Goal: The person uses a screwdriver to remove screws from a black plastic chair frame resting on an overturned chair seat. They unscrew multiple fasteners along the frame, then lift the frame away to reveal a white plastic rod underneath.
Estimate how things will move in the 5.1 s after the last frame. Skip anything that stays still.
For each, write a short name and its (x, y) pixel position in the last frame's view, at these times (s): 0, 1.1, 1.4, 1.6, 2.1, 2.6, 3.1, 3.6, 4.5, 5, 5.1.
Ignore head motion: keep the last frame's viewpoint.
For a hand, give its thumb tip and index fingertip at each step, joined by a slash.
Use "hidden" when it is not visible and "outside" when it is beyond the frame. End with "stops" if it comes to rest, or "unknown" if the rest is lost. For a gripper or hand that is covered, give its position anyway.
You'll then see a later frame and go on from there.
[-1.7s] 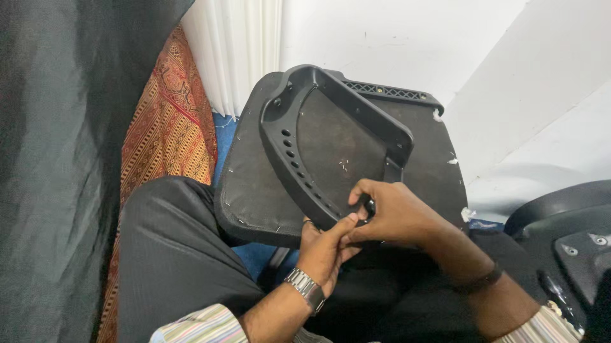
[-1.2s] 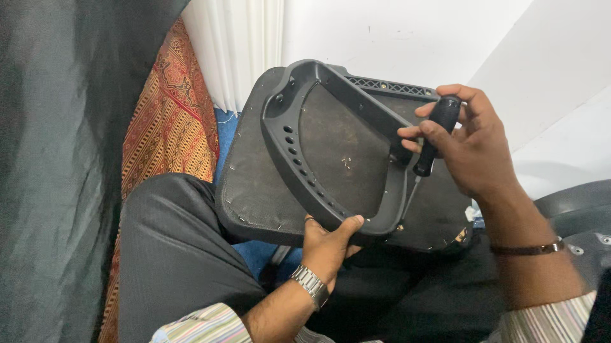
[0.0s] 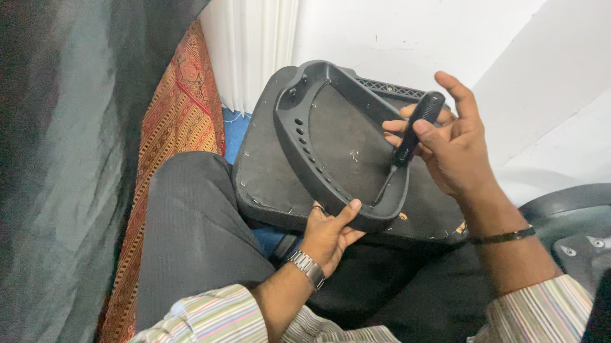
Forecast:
black-handled screwdriver: (411, 141) (414, 144) (416, 144) (415, 145) (416, 143) (414, 144) (413, 141) (414, 140) (393, 190) (378, 155) (373, 155)
small metal screw: hidden hidden hidden hidden hidden hidden hidden (373, 206) (374, 209) (365, 167) (362, 165)
left hand: (357, 203)/(344, 192) (354, 205)/(351, 200) (356, 205)/(354, 201) (355, 205)/(354, 201) (356, 206)/(353, 203) (356, 206)/(354, 204) (355, 204)/(354, 205) (353, 201)/(353, 205) (355, 204)/(353, 204) (364, 210)/(350, 209) (361, 208)/(346, 211)
right hand: (420, 125)/(433, 83) (454, 90)/(437, 94) (462, 90)/(438, 94) (466, 88)/(440, 97) (474, 89)/(442, 97) (460, 92)/(437, 96) (451, 95)/(437, 91) (447, 93)/(434, 86) (372, 208)/(380, 206) (367, 162)/(367, 159) (362, 162)/(363, 159)

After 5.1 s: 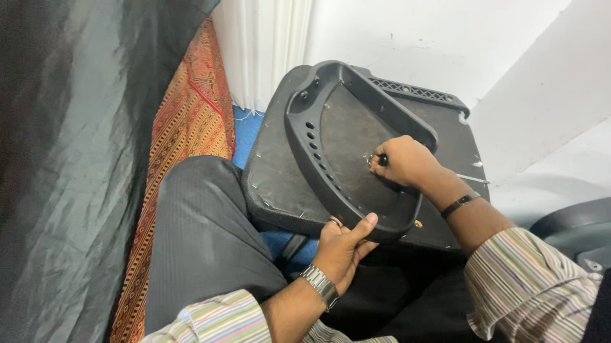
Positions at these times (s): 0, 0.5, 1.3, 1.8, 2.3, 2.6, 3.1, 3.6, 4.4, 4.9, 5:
black-handled screwdriver: (384, 160) (426, 194) (398, 197) (442, 156) (424, 149) (430, 150) (434, 152) (428, 148) (432, 141) stops
black plastic armrest frame: (316, 155) (317, 155) (358, 123) (350, 121) stops
left hand: (371, 216)/(355, 217) (369, 221)/(354, 222) (340, 169)/(340, 179) (364, 192)/(363, 203) (367, 190)/(366, 205) (366, 190)/(357, 206) (365, 191)/(365, 204) (365, 190)/(364, 205) (368, 192)/(375, 204) stops
right hand: (372, 167)/(373, 164) (424, 210)/(391, 192) (373, 213)/(386, 189) (435, 144)/(439, 108) (430, 133)/(445, 109) (440, 132)/(457, 108) (444, 134)/(464, 109) (437, 138)/(453, 94) (455, 107)/(461, 94) (467, 112)/(460, 98) (457, 104)/(462, 86)

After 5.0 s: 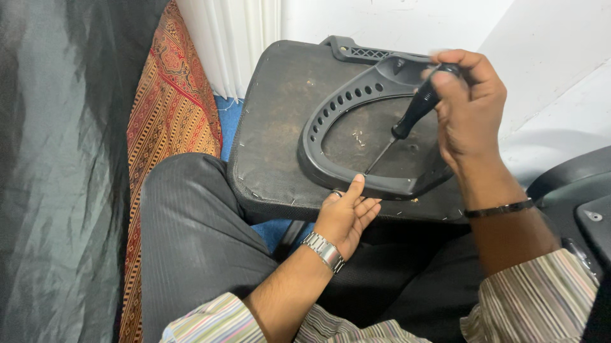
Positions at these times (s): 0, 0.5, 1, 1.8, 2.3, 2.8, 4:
black-handled screwdriver: (412, 113) (408, 110) (414, 112) (420, 108) (426, 107) (378, 163) (379, 146)
small metal screw: hidden hidden (366, 175) (366, 175) (366, 175) (366, 181) (371, 160)
right hand: (439, 73)/(443, 53) (448, 73)/(440, 57) (457, 78)/(448, 57) (469, 73)/(447, 47) (399, 116)/(389, 115) (369, 179)/(377, 175) (377, 158)/(380, 157)

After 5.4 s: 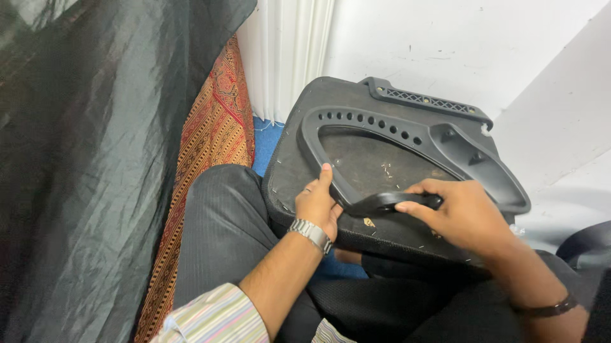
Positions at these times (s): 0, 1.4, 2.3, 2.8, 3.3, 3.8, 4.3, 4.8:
black-handled screwdriver: (420, 200) (424, 147) (416, 157) (416, 158) (414, 164) (410, 157) stops
left hand: (327, 167)/(336, 174) (348, 195)/(354, 206) (351, 197)/(355, 208) (353, 200)/(355, 209) (353, 202)/(352, 213) (352, 203)/(354, 215) (357, 203)/(360, 209) (356, 204)/(356, 214)
right hand: (397, 209)/(407, 197) (435, 125)/(451, 93) (434, 134)/(442, 111) (447, 134)/(446, 119) (451, 134)/(441, 126) (461, 118)/(441, 119) (440, 121)/(439, 108) (439, 129)/(436, 114)

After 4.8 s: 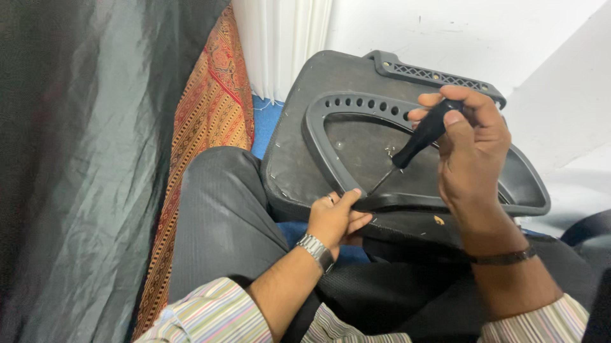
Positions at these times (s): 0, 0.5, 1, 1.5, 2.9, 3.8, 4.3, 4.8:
black-handled screwdriver: (415, 144) (420, 145) (422, 147) (422, 149) (404, 162) (376, 180) stops
right hand: (448, 112)/(445, 95) (452, 116)/(454, 94) (462, 110)/(458, 95) (461, 114)/(459, 102) (383, 172)/(379, 171) (371, 199)/(375, 192) stops

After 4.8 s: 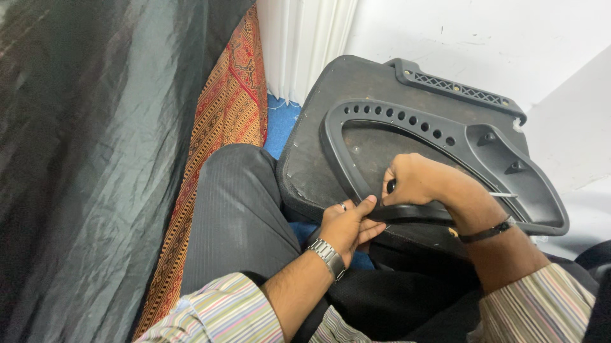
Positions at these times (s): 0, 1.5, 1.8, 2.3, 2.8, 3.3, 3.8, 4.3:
black-handled screwdriver: (392, 186) (398, 186) (437, 159) (458, 146) (522, 154) outside (591, 133) (556, 145)
black plastic armrest frame: (390, 112) (391, 113) (390, 112) (389, 113) (385, 113) outside (441, 131) (413, 199)
small metal screw: hidden (385, 205) (419, 178) stops
left hand: (372, 196)/(369, 208) (374, 197)/(374, 208) (371, 196)/(376, 205) (372, 197)/(371, 207) (370, 197)/(364, 205) (372, 115)/(369, 121) (330, 121)/(343, 120) (333, 153)/(330, 122)
right hand: (387, 205)/(392, 198) (392, 204)/(393, 198) (425, 176)/(425, 171) (447, 159)/(445, 153) (494, 172)/(520, 156) (606, 69)/outside (557, 119)/(591, 118) (529, 145)/(531, 135)

